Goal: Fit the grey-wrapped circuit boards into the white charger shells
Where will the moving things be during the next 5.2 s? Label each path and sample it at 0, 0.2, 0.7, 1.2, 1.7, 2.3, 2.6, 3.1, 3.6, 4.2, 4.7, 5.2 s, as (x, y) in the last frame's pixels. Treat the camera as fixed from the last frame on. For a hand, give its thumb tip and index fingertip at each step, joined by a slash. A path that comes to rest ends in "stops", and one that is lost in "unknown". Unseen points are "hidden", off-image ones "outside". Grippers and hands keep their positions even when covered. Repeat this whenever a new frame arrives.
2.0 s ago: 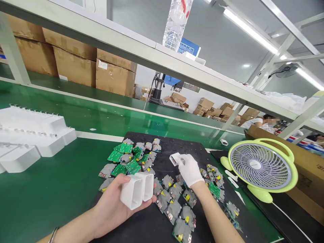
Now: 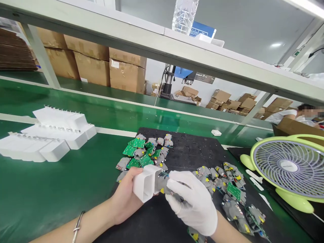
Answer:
white charger shell: (154, 175) (156, 174) (156, 176) (159, 176) (166, 192) (177, 176) (166, 195) (166, 197) (164, 194) (169, 193) (181, 161) (183, 143)
white charger shell: (143, 187) (145, 188) (146, 189) (148, 187) (150, 195) (145, 217) stops
grey-wrapped circuit board: (164, 184) (163, 185) (162, 184) (163, 181) (164, 192) (184, 171) (163, 195) (162, 193) (161, 192) hidden hidden hidden
left hand: (146, 168)/(156, 169) (146, 170)/(159, 167) (147, 170)/(157, 173) (148, 170)/(157, 172) (153, 173)/(166, 180) (160, 185)/(163, 169) (164, 207)/(168, 173) (169, 214)/(168, 182) (164, 186)/(167, 172) (164, 189)/(167, 173) (160, 177)/(163, 172) (154, 171)/(160, 172)
right hand: (171, 190)/(166, 187) (170, 192)/(165, 190) (170, 188)/(165, 191) (167, 189)/(161, 184) (164, 189)/(158, 175) (183, 161)/(169, 160) (159, 197)/(155, 175) (157, 200)/(158, 201) (161, 195)/(154, 174) (162, 197)/(153, 192) (183, 165)/(184, 150) (178, 151)/(178, 150)

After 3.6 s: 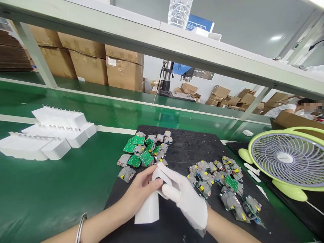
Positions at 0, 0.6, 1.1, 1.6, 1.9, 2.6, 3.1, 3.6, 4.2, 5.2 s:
white charger shell: (161, 182) (166, 181) (180, 156) (182, 138) (193, 120) stops
white charger shell: (147, 209) (147, 209) (147, 209) (147, 209) (142, 206) (149, 194) (146, 170) (146, 159) (150, 153) (161, 175)
grey-wrapped circuit board: hidden hidden (165, 179) (165, 179) (165, 179) (175, 164) (161, 176) (157, 171) (158, 169) hidden
left hand: (164, 178)/(167, 166) (164, 181)/(167, 167) (159, 171)/(163, 167) (154, 166)/(160, 167) (161, 186)/(166, 183) (149, 211)/(165, 186) (155, 180)/(161, 164) (153, 179)/(160, 163) (157, 181)/(160, 162) (168, 219)/(159, 164)
right hand: (161, 187)/(154, 168) (162, 189)/(153, 184) (182, 160)/(183, 145) (178, 147)/(178, 145) (169, 163)/(170, 159) (178, 170)/(175, 161) (173, 184)/(166, 177) (169, 184)/(163, 176) (169, 176)/(169, 154) (156, 213)/(159, 172)

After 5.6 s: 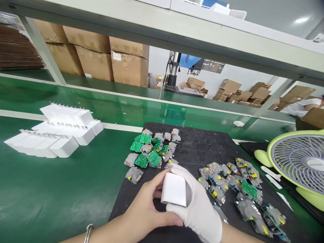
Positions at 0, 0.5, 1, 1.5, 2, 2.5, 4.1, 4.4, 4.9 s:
white charger shell: (174, 190) (177, 196) (192, 165) (193, 166) (303, 129) stops
white charger shell: (64, 146) (64, 146) (64, 146) (64, 146) (64, 146) (64, 146) (67, 159) (142, 141) (165, 169)
white charger shell: hidden hidden hidden (38, 151) (38, 151) (38, 151) (50, 154) (131, 143) (157, 172)
white charger shell: hidden hidden hidden (24, 150) (24, 150) (24, 150) (32, 150) (116, 141) (143, 170)
grey-wrapped circuit board: (188, 191) (188, 191) (188, 191) (188, 191) (188, 191) (188, 191) (174, 189) (174, 188) (184, 198)
left hand: (181, 222)/(172, 168) (184, 232)/(178, 196) (172, 190)/(170, 165) (160, 176)/(168, 178) (154, 173)/(164, 173) (144, 154)/(151, 154) (78, 156)/(52, 144) (120, 138)/(131, 134) (138, 164)/(165, 159)
right hand: (167, 211)/(171, 168) (170, 213)/(173, 178) (186, 167)/(191, 152) (199, 169)/(195, 160) (190, 148)/(190, 144) (193, 177)/(189, 166) (184, 197)/(171, 179) (181, 191)/(171, 182) (193, 207)/(195, 202)

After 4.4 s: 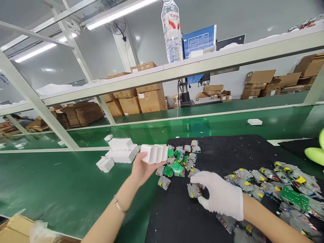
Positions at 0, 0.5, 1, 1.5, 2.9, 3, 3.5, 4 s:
white charger shell: (163, 153) (181, 172) (184, 174) (185, 174) (193, 183) (193, 183) (191, 177) (187, 173)
white charger shell: (154, 154) (172, 171) (175, 174) (176, 174) (184, 178) (184, 178) (182, 174) (178, 171)
white charger shell: (146, 154) (163, 170) (165, 175) (166, 174) (174, 175) (174, 175) (173, 171) (169, 168)
grey-wrapped circuit board: (194, 190) (190, 186) (188, 182) (189, 182) (194, 183) (193, 184) (191, 178) (190, 175)
left hand: (148, 152)/(154, 149) (161, 168)/(179, 164) (161, 173)/(182, 165) (164, 170)/(183, 166) (173, 170)/(195, 175) (174, 169)/(196, 175) (171, 166)/(186, 167) (168, 164)/(180, 163)
right hand: (202, 194)/(191, 186) (200, 194)/(196, 187) (198, 192)/(193, 184) (199, 192)/(193, 184) (192, 179)/(184, 175) (192, 177)/(184, 175) (196, 185)/(188, 173) (196, 184)/(195, 169)

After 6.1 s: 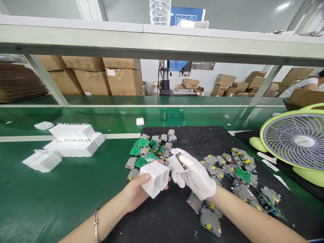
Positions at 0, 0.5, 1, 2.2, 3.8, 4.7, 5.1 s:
white charger shell: (161, 175) (160, 173) (168, 188) (163, 193) (102, 196) (98, 221) (163, 168)
white charger shell: (151, 180) (151, 178) (157, 185) (154, 190) (78, 196) outside (153, 170)
grey-wrapped circuit board: hidden hidden hidden (165, 148) (183, 156) (184, 163) (178, 163)
left hand: (149, 174)/(163, 162) (149, 170)/(162, 161) (155, 165)/(168, 166) (154, 171)/(166, 176) (101, 153)/(133, 165) (97, 154)/(157, 159) (149, 151)/(161, 152)
right hand: (179, 155)/(172, 154) (182, 148)/(175, 152) unknown

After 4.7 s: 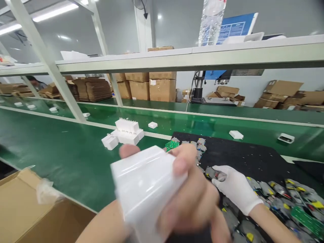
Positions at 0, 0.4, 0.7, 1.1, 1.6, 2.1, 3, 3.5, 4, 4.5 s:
white charger shell: (157, 186) (194, 171) (194, 172) (195, 172) (197, 175) (197, 175) (202, 185) (212, 170) (203, 183) (204, 178)
white charger shell: (134, 192) (187, 168) (187, 173) (188, 173) (187, 171) (187, 173) (189, 181) (189, 200) stops
grey-wrapped circuit board: (214, 174) (211, 170) (202, 181) (202, 181) (202, 177) (203, 179) (204, 185) (218, 172) (202, 188) (204, 180)
left hand: (157, 142)/(196, 158) (182, 152)/(193, 156) (183, 157)/(194, 160) (187, 159)/(195, 162) (187, 157)/(197, 164) (188, 159)/(197, 165) (191, 165)/(200, 166) (198, 175)/(199, 162) (210, 200)/(203, 169) (209, 190)/(208, 178)
right hand: (214, 178)/(212, 170) (218, 178)/(215, 166) (213, 188)/(207, 181) (210, 188)/(204, 179) (210, 186)/(204, 173) (212, 187)/(204, 173) (202, 191)/(196, 168) (217, 170)/(207, 161) (200, 193)/(194, 176) (203, 176)/(196, 174)

